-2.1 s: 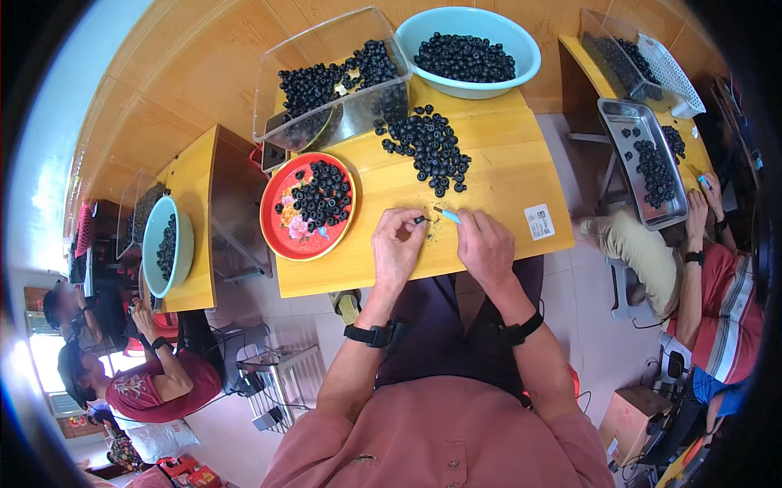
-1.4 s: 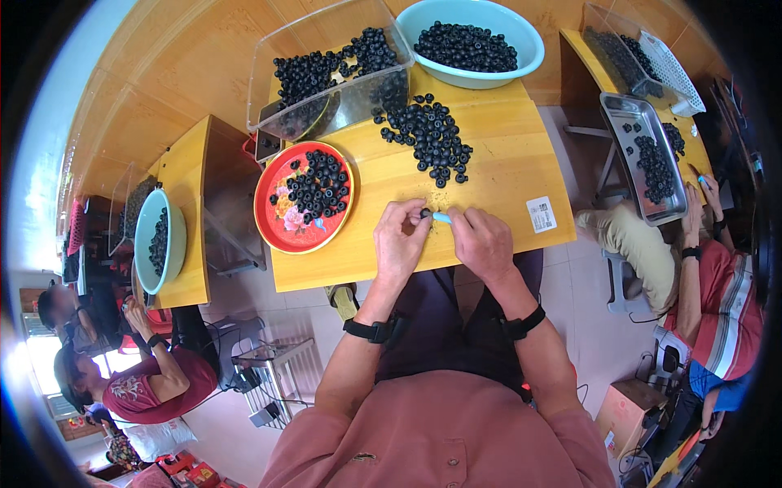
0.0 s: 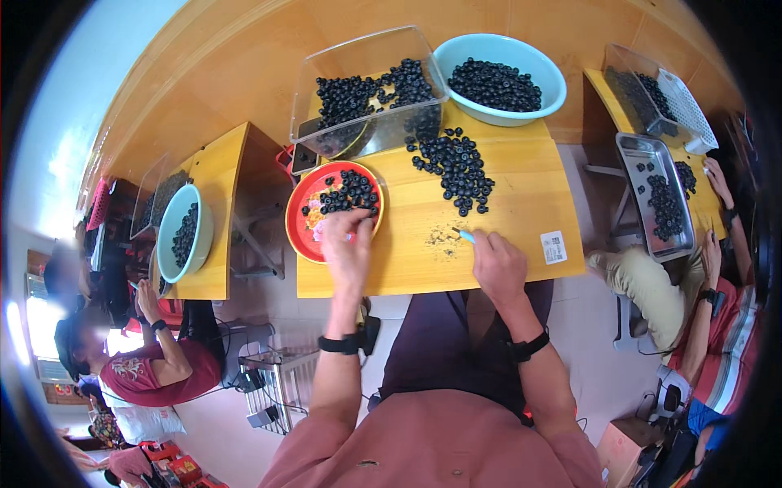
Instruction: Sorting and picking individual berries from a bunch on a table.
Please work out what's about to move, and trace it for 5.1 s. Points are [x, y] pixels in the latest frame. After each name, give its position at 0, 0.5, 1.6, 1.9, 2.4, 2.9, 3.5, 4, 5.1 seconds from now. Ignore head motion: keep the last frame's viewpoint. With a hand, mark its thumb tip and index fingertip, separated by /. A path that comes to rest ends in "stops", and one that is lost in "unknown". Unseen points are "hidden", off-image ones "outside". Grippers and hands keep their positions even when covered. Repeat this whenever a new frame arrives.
black berry-like bead: hidden [445, 194] [445, 236] [447, 237] [446, 238] [446, 237] [427, 234] hidden hidden
left hand: [368, 224]/[366, 214] [444, 202]/[438, 190] [446, 240]/[442, 226] [448, 242]/[444, 227] [450, 243]/[441, 227] [448, 242]/[445, 234] [424, 234]/[419, 228] [398, 177]/[402, 152] [425, 208]/[423, 190]

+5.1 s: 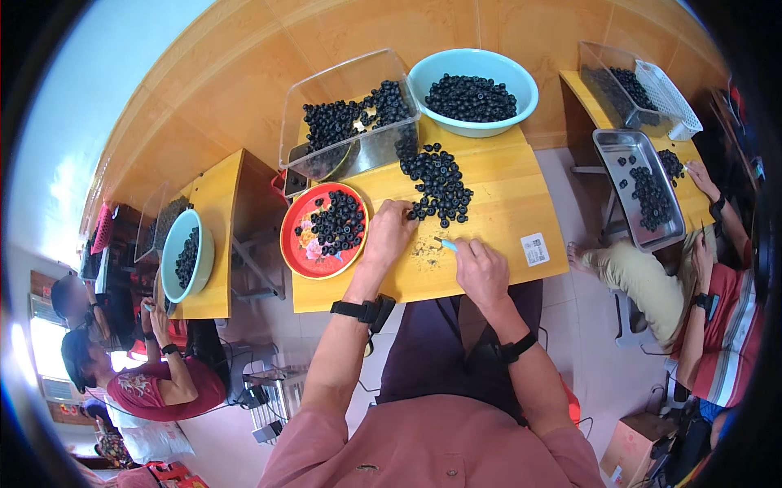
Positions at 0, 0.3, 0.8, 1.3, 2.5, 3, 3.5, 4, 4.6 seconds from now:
black berry-like bead: [411, 215] [412, 219] [421, 249] [427, 254] [425, 254] [380, 242] hidden hidden hidden
black berry-like bead: hidden hidden [416, 206] [416, 206] [416, 206] [416, 206] [417, 206] [411, 225] [421, 243]
left hand: [410, 223]/[407, 206] [415, 225]/[412, 211] [423, 253]/[420, 243] [430, 258]/[424, 245] [427, 259]/[425, 249] [381, 246]/[375, 238] [413, 213]/[420, 195] [416, 231]/[412, 219] [427, 249]/[422, 238]

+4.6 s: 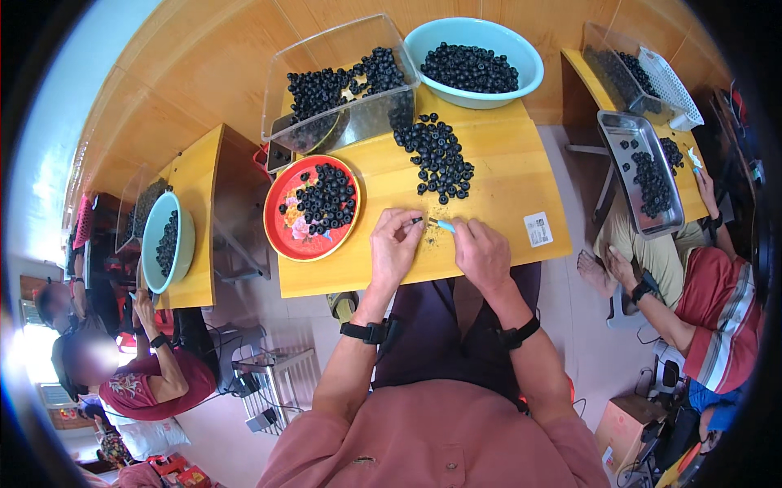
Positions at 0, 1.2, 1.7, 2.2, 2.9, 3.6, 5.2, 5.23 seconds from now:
black berry-like bead: [417, 220] [422, 223] [374, 214] hidden hidden hidden hidden hidden
black berry-like bead: [422, 188] [422, 188] [422, 188] [421, 189] [421, 220] [428, 224] hidden hidden
left hand: [423, 225]/[418, 214] [424, 229]/[419, 212] [375, 218]/[372, 210] [421, 197]/[415, 180] [425, 224]/[419, 214] [429, 230]/[423, 214] [342, 210]/[341, 201] [357, 211]/[355, 201]

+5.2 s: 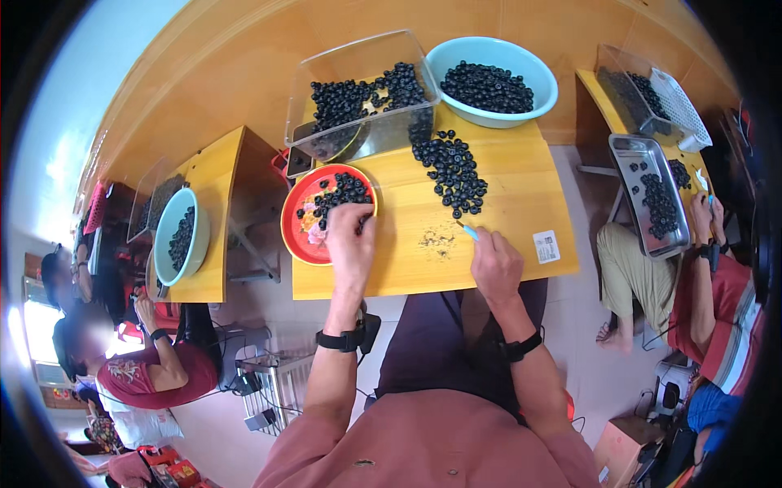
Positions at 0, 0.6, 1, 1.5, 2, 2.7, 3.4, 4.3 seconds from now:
small blue-handled knife: [470, 232] [473, 232] [468, 234] [457, 243] [457, 245] [461, 237] [462, 237] [456, 245]
black berry-like bead: [457, 213] [446, 216] [434, 234] [442, 237] stops
left hand: [374, 220]/[373, 211] [453, 221]/[442, 214] [440, 238]/[438, 227] [445, 244]/[441, 229] [445, 244]/[439, 227] [445, 244]/[436, 229] [442, 245]/[436, 237] [443, 244]/[437, 229]

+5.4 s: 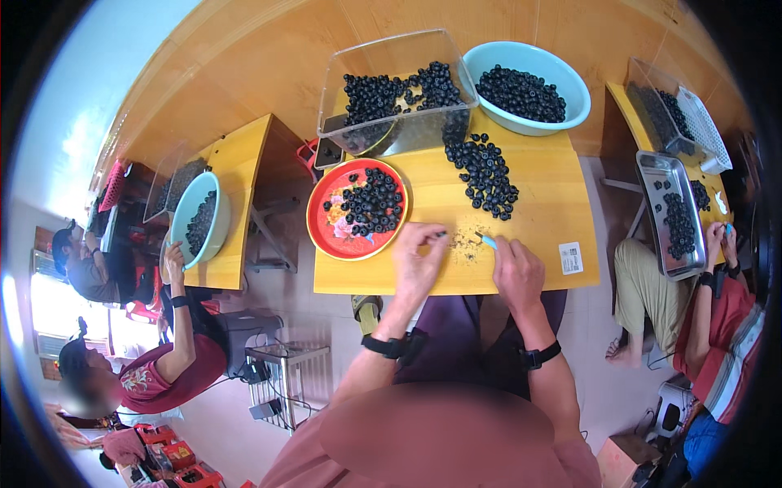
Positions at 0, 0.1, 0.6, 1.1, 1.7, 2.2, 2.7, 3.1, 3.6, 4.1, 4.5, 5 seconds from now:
black berry-like bead: [440, 234] [405, 219] hidden hidden hidden hidden hidden hidden hidden hidden hidden hidden
black berry-like bead: [477, 204] [477, 204] [474, 202] [463, 213] [469, 235] [471, 236] [470, 237] [471, 237] [463, 235] [396, 196] hidden hidden
black berry-like bead: hidden hidden hidden [467, 187] [467, 187] [467, 187] [467, 187] [467, 187] [467, 187] [467, 187] [462, 183] [458, 223]
left hand: [442, 236]/[441, 227] [407, 226]/[406, 215] [469, 209]/[464, 196] [461, 219]/[460, 208] [470, 241]/[465, 223] [470, 243]/[468, 226] [470, 243]/[463, 224] [471, 243]/[464, 226] [464, 240]/[463, 231] [392, 201]/[390, 188] [464, 190]/[454, 181] [463, 228]/[459, 218]

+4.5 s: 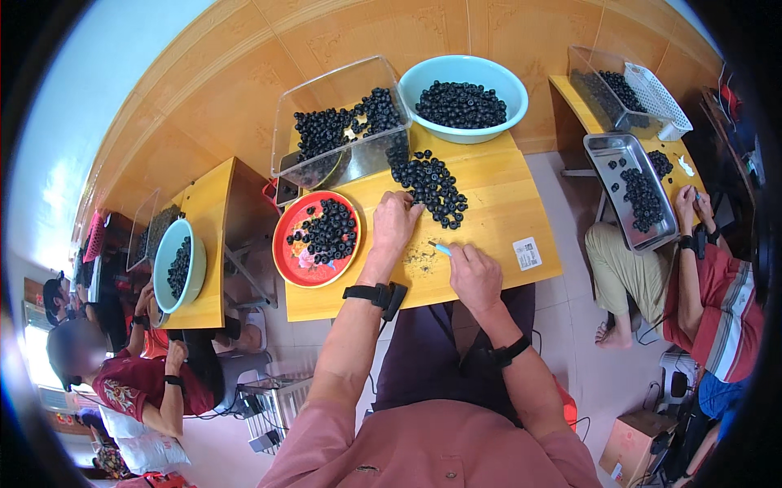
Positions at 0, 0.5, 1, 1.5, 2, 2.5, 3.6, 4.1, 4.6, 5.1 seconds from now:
black berry-like bead: [414, 201] [414, 239] [425, 251] [429, 251] [429, 252] [420, 249] [324, 274] stops
black berry-like bead: hidden hidden hidden hidden hidden hidden [428, 212] [413, 230] [423, 247] [428, 251]
left hand: [419, 208]/[409, 200] [421, 244]/[416, 235] [429, 255]/[423, 246] [430, 256]/[422, 244] [431, 257]/[420, 246] [425, 254]/[421, 245] [420, 216]/[428, 207] [411, 236]/[407, 226] [426, 252]/[421, 238] [429, 256]/[426, 242]

